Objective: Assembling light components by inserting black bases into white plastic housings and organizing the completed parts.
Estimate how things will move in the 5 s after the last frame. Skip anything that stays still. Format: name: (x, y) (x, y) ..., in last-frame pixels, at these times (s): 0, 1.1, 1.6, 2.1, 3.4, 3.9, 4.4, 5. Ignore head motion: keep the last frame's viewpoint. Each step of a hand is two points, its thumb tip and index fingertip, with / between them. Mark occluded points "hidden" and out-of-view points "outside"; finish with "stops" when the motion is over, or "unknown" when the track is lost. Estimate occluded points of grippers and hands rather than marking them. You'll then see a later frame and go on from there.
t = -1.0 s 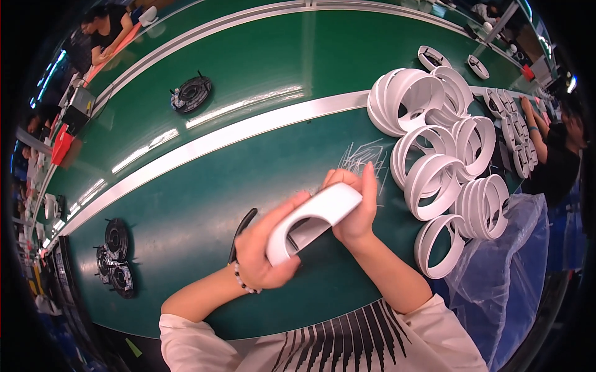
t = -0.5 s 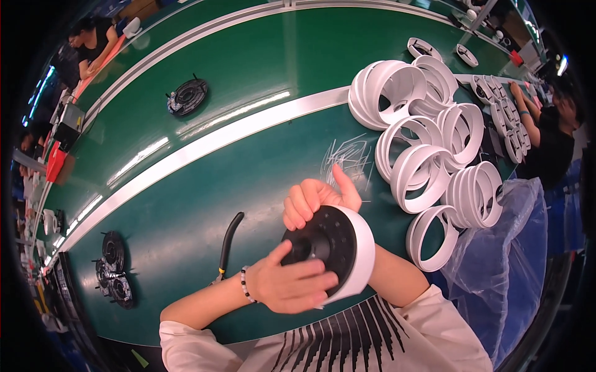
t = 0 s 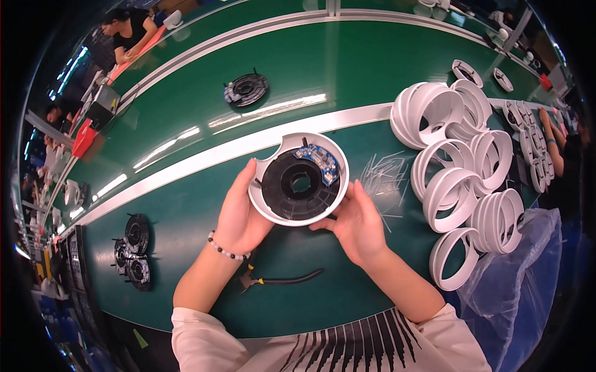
white housing with black base fitted: (299, 179) (251, 92) stops
black round base with circuit board: (247, 90) (247, 90) (328, 91) (299, 124) (263, 221) (296, 209) (298, 215) (321, 198)
white plastic ring housing: (454, 259) (454, 259) (456, 258) (349, 262) (317, 189) (309, 205) (309, 208) (293, 197)
left hand: (249, 160)/(283, 156) (269, 70)/(260, 50) (293, 96)/(270, 68) (282, 114)/(275, 98) (266, 178)/(313, 166) (275, 167)/(317, 169) (262, 172)/(324, 177) (254, 181)/(292, 166)
right hand: (359, 179)/(323, 176) (447, 268)/(468, 242) (444, 253)/(457, 249) (349, 307)/(345, 299) (299, 231)/(350, 155) (298, 248)/(332, 165) (295, 251)/(335, 169) (284, 243)/(324, 177)

